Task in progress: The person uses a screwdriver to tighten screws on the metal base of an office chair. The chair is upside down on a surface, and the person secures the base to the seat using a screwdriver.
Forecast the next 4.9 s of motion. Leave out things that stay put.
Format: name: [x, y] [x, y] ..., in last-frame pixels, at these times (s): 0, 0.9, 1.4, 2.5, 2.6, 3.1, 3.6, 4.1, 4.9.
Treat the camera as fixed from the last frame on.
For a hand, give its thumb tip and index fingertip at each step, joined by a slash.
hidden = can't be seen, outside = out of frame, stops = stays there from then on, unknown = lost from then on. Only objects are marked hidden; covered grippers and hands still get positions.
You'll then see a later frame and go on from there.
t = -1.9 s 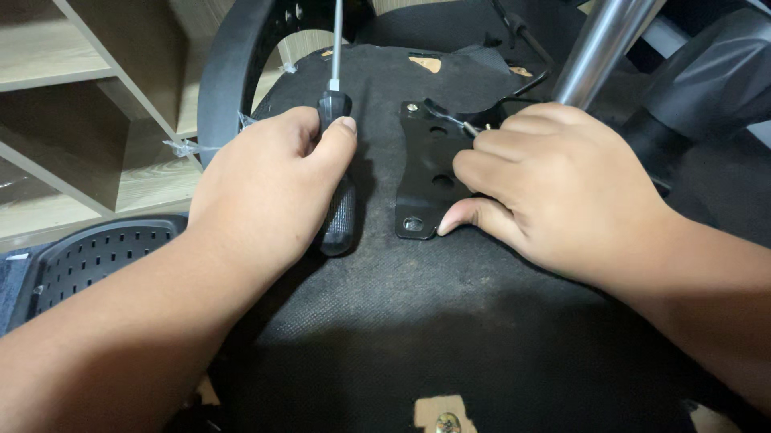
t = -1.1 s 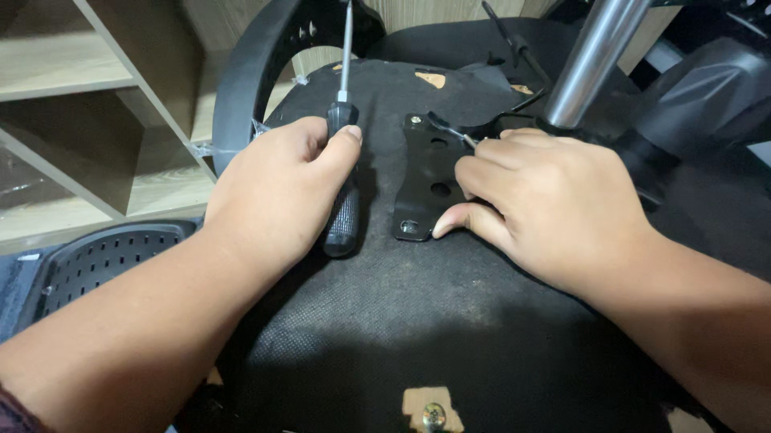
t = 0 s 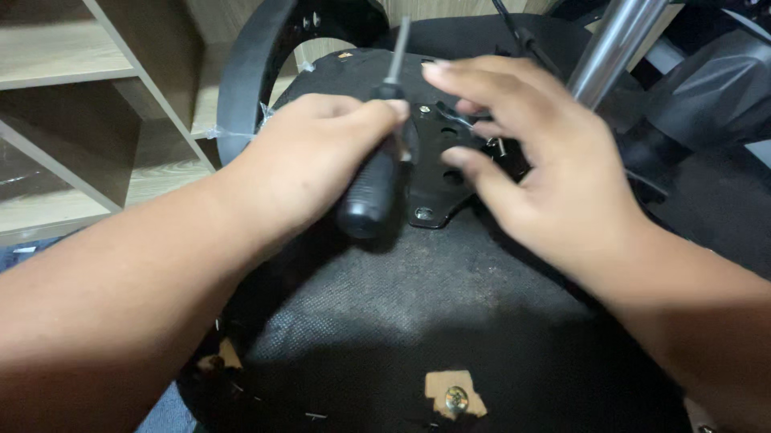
black-handled screwdriver: [384, 118] [642, 83] [635, 83] [635, 92] [648, 96] [657, 90] outside outside outside
small brass-colored screw: hidden [409, 201] [418, 210] [428, 210] [429, 210] [433, 206] hidden hidden hidden
left hand: [407, 100]/[407, 155] [430, 169]/[407, 141] [424, 193]/[412, 172] [424, 217]/[423, 195] [423, 219]/[422, 200] [426, 219]/[437, 202] [441, 206]/[431, 195] [432, 223]/[417, 206] [425, 215]/[426, 203]
right hand: [447, 156]/[435, 79] [607, 76]/[567, 79] [599, 78]/[561, 78] [662, 82]/[598, 96] [704, 84]/[614, 100] [691, 57]/[610, 94] outside outside unknown

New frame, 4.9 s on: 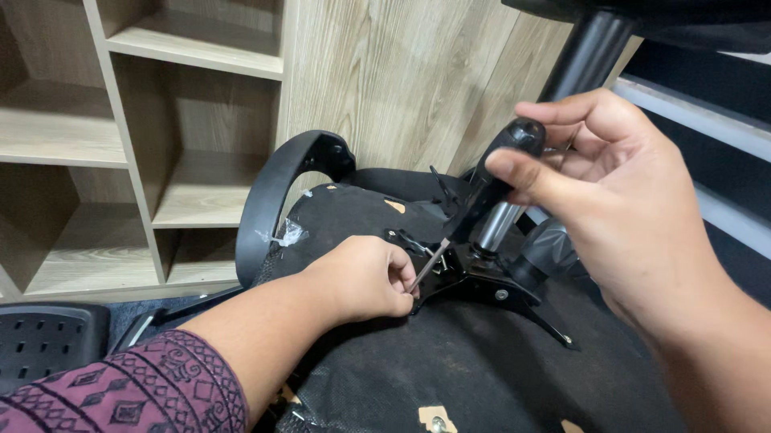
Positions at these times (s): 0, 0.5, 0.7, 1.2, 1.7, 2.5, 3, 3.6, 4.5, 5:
black-handled screwdriver: [475, 206] [471, 201] [470, 209] [475, 214] [488, 214] [488, 216] [463, 222] [475, 219] [480, 225] [484, 219]
left hand: [407, 305]/[407, 298] [414, 311]/[407, 300] [413, 316]/[409, 306] [406, 315]/[403, 309] [407, 321]/[409, 309] [405, 310]/[405, 302] [411, 317]/[406, 301] [409, 318]/[399, 297] [414, 310]/[410, 305] [415, 314]/[410, 303]
right hand: [511, 150]/[515, 119] [530, 139]/[518, 118] [507, 138]/[510, 115] [520, 135]/[519, 120] [557, 150]/[548, 126] [531, 150]/[548, 126] [491, 200]/[503, 136] [500, 191]/[543, 126] [499, 198]/[532, 135] [511, 186]/[547, 125]

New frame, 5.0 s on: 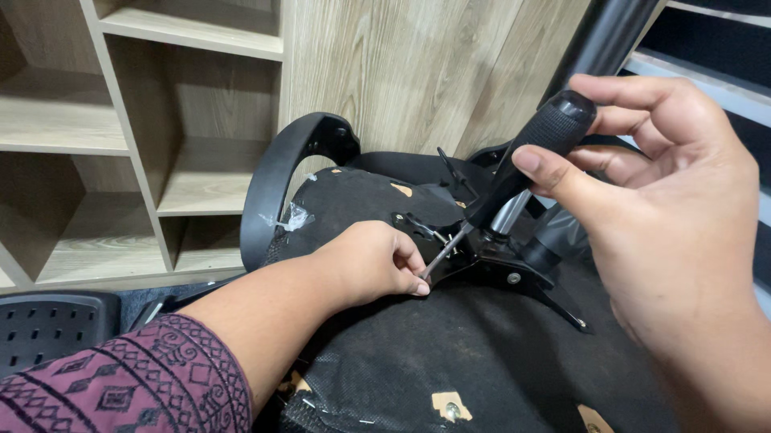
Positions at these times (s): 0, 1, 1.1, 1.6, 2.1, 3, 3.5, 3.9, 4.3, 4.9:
black-handled screwdriver: [500, 192] [505, 200] [513, 195] [532, 193] [528, 206] [485, 189] [501, 192] [515, 200] [529, 205] [539, 214]
left hand: [424, 296]/[418, 285] [414, 301]/[414, 283] [411, 300]/[413, 282] [407, 294]/[411, 277] [410, 297]/[413, 281] [425, 298]/[416, 287] [416, 293]/[413, 286] [422, 306]/[414, 285] [420, 294]/[420, 279] [420, 285]/[426, 280]
right hand: [530, 155]/[572, 85] [542, 169]/[583, 108] [553, 163]/[600, 103] [574, 157]/[652, 85] [563, 174]/[632, 106] [554, 119]/[550, 92] [563, 114]/[584, 95] [587, 135]/[599, 109] [606, 151]/[611, 130] [606, 180]/[630, 150]

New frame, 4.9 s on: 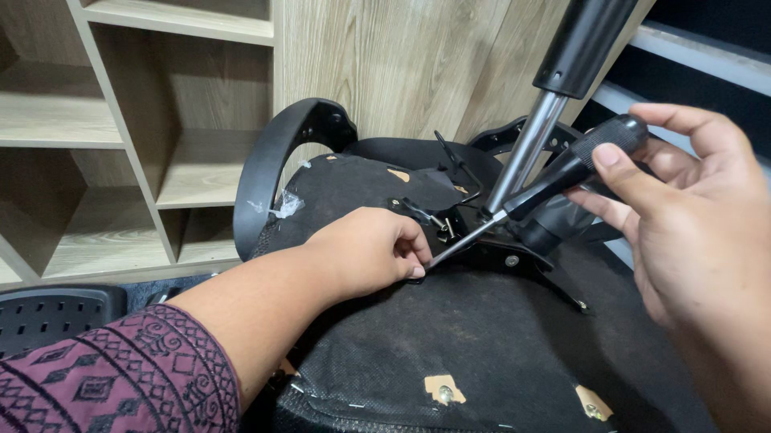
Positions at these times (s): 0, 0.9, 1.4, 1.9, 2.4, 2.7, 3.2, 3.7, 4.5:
black-handled screwdriver: [540, 190] [553, 207] [550, 220] [550, 192] [525, 193] [522, 189] [480, 161] [470, 162] [461, 157]
left hand: [418, 269]/[424, 264] [421, 274]/[415, 269] [421, 293]/[413, 275] [416, 276]/[420, 268] [413, 285]/[412, 270] [415, 282]/[411, 268] [414, 277]/[407, 266] [418, 285]/[411, 271] [419, 283]/[407, 269]
right hand: [609, 150]/[636, 117] [642, 169]/[662, 160] [649, 165]/[658, 162] [602, 175]/[681, 108] [574, 173]/[656, 100] [568, 170]/[645, 94] [544, 85]/[551, 50] [522, 68]/[550, 43] [514, 70]/[530, 44]

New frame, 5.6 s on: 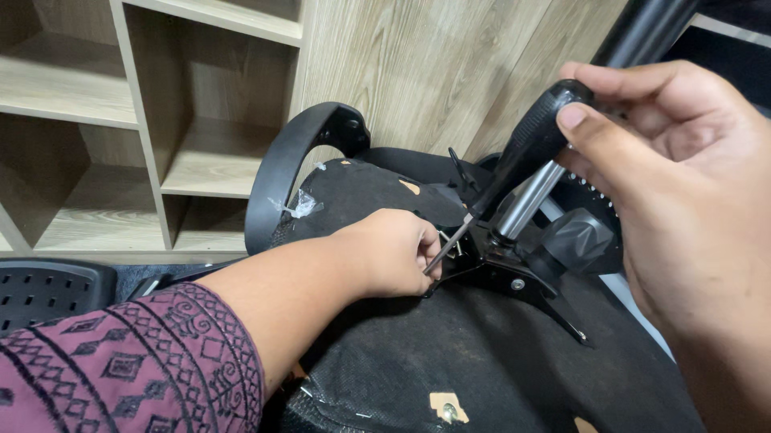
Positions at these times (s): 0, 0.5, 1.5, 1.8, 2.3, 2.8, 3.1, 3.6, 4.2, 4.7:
black-handled screwdriver: [504, 180] [508, 184] [502, 187] [509, 186] [511, 191] [513, 192] [511, 192] [505, 198] [518, 189] [515, 195]
left hand: [424, 282]/[428, 277] [422, 288]/[432, 282] [430, 300]/[431, 281] [425, 285]/[433, 285] [424, 300]/[424, 289] [429, 300]/[425, 283] [419, 295]/[429, 283] [431, 295]/[432, 285] [424, 295]/[427, 281] [425, 300]/[426, 290]
right hand: [575, 111]/[592, 84] [565, 111]/[595, 86] [591, 117]/[594, 102] [573, 107]/[598, 80] [594, 121]/[598, 100] [610, 122]/[616, 103] [609, 118]/[623, 108] [564, 146]/[592, 97] [601, 125]/[625, 99] [572, 130]/[610, 89]

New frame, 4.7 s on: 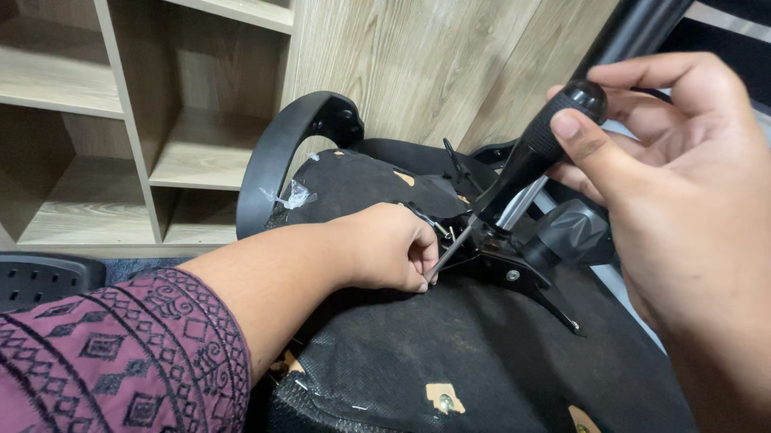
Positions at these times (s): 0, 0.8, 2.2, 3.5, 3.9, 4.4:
black-handled screwdriver: [511, 182] [521, 194] [531, 179] [530, 178] [523, 188] [558, 213]
left hand: [420, 290]/[422, 280] [415, 290]/[419, 275] [433, 277]/[422, 267] [425, 285]/[421, 275] [429, 290]/[427, 281] [418, 283]/[422, 276]
right hand: [569, 114]/[609, 71] [568, 125]/[641, 83] [623, 117]/[633, 95] [608, 127]/[630, 80] [580, 135]/[614, 89] [652, 186]/[703, 162]

